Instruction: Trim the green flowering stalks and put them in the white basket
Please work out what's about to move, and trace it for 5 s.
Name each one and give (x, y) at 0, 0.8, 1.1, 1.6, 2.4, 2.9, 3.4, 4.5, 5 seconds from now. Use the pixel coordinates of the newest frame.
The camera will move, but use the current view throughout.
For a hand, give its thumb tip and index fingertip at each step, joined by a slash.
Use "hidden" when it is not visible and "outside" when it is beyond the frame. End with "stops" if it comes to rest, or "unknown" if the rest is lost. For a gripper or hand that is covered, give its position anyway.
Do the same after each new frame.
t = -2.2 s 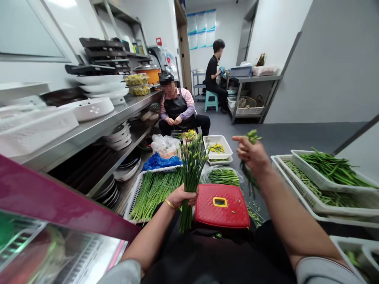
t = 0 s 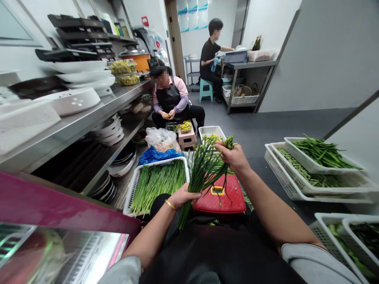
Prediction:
bunch of green flowering stalks: (195, 183) (191, 180) (190, 179) (189, 183) (187, 180) (189, 180) (193, 185) (190, 184) (188, 183)
handful of green flowering stalks: (223, 164) (231, 161) (286, 129) (248, 169) (264, 152) (243, 167) (219, 160) (222, 165) (227, 172)
left hand: (203, 195)/(200, 195) (199, 193)/(200, 190) (197, 192)/(198, 190) (194, 199)/(196, 197) (195, 190)/(196, 188) (198, 190)/(197, 188) (200, 198)/(201, 196) (196, 195)/(204, 185) (195, 192)/(202, 180)
right hand: (213, 145)/(215, 145) (225, 132)/(223, 137) (343, 75)/(325, 97) (251, 133)/(244, 137) (287, 123)/(278, 135) (229, 144)/(228, 146) (204, 146)/(216, 148) (210, 149)/(215, 151) (210, 150)/(218, 158)

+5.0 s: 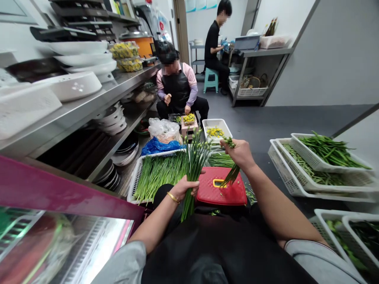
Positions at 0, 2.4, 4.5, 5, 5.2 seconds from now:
handful of green flowering stalks: (234, 166) (219, 164) (282, 144) (226, 162) (247, 152)
left hand: (199, 184)/(205, 173) (206, 184)/(207, 181) (200, 181)/(202, 177) (206, 187)/(207, 182) (203, 188)/(205, 183)
right hand: (218, 143)/(225, 151) (211, 139)/(215, 139) (300, 110)/(285, 122) (217, 137)/(224, 141) (249, 120)/(251, 125)

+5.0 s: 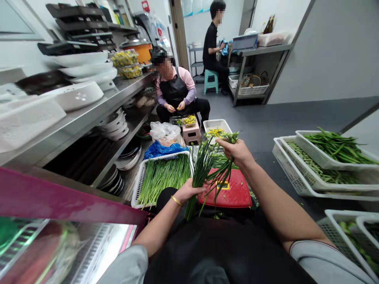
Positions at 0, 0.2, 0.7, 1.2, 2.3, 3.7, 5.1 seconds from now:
bunch of green flowering stalks: (198, 177) (197, 179) (192, 175) (197, 183) (194, 179) (188, 185) (187, 178)
handful of green flowering stalks: (226, 164) (246, 153) (290, 150) (234, 162) (324, 117) (302, 116) hidden
left hand: (207, 190)/(209, 185) (204, 191)/(206, 186) (201, 180)/(201, 177) (204, 196)/(208, 190) (198, 192)/(204, 189) (193, 195)/(197, 192) (195, 183)/(197, 181)
right hand: (216, 140)/(223, 143) (246, 122)/(249, 126) (326, 110)/(310, 129) (220, 138)/(219, 138) (369, 65)/(338, 91) (350, 67)/(323, 84) unknown

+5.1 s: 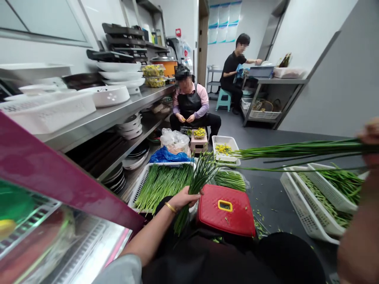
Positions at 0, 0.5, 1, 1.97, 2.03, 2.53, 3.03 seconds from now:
bunch of green flowering stalks: (194, 189) (199, 195) (188, 169) (206, 193) (209, 193) (218, 177) (248, 187)
handful of green flowering stalks: hidden (227, 179) (273, 168) (217, 185) (217, 185) hidden hidden
left hand: (202, 196)/(202, 195) (207, 201)/(206, 199) (196, 171)/(196, 170) (206, 198)/(228, 196) (213, 206)/(227, 199) (229, 194)/(224, 187) (250, 209)/(237, 200)

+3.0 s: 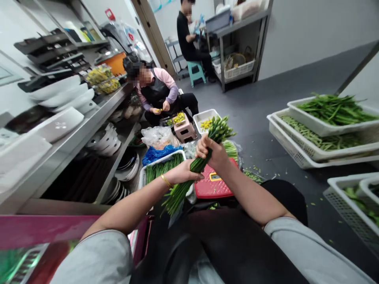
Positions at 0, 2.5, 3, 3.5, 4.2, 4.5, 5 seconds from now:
bunch of green flowering stalks: (197, 166) (209, 143) (207, 143) (186, 176) (204, 203) (203, 203) (198, 195)
black-handled scissors: hidden (259, 185) hidden hidden (294, 179) (225, 148) (296, 232)
left hand: (207, 184)/(199, 179) (214, 149)/(211, 152) (213, 148)/(207, 151) (191, 188)/(189, 186) (209, 221)/(223, 205) (207, 220)/(222, 204) (205, 202)/(203, 201)
right hand: (204, 140)/(205, 150) (260, 194)/(263, 194) unknown

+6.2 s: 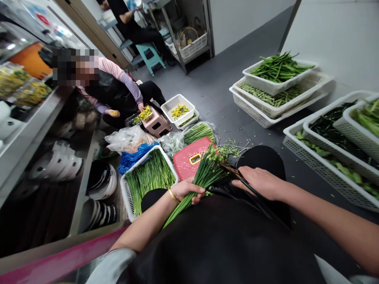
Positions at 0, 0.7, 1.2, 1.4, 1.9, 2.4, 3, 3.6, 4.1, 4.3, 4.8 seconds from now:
bunch of green flowering stalks: (197, 183) (194, 185) (197, 195) (197, 195) (190, 191) (186, 189) (152, 196) (161, 196) (159, 200) (158, 195) (161, 193)
black-handled scissors: (243, 180) (251, 186) (241, 191) (245, 193) (247, 187) (235, 190) (196, 167) (160, 172) (190, 162) (196, 160) (166, 179)
left hand: (204, 192)/(200, 194) (201, 194)/(197, 195) (204, 205)/(200, 204) (205, 206)/(199, 204) (199, 201)/(195, 198) (197, 197)/(190, 195) (161, 187)/(161, 188) (171, 198)/(169, 199) (168, 202)/(173, 198) (168, 193)/(169, 193) (166, 192)/(174, 187)
right hand: (233, 180)/(242, 181) (245, 189)/(252, 192) (231, 187)/(241, 188) (236, 190)/(246, 194) (241, 188)/(249, 190) (232, 187)/(241, 193) (206, 161)/(217, 160) (196, 158)/(198, 159) (205, 163)/(210, 163) (207, 159)/(212, 157) (191, 151)/(191, 150)

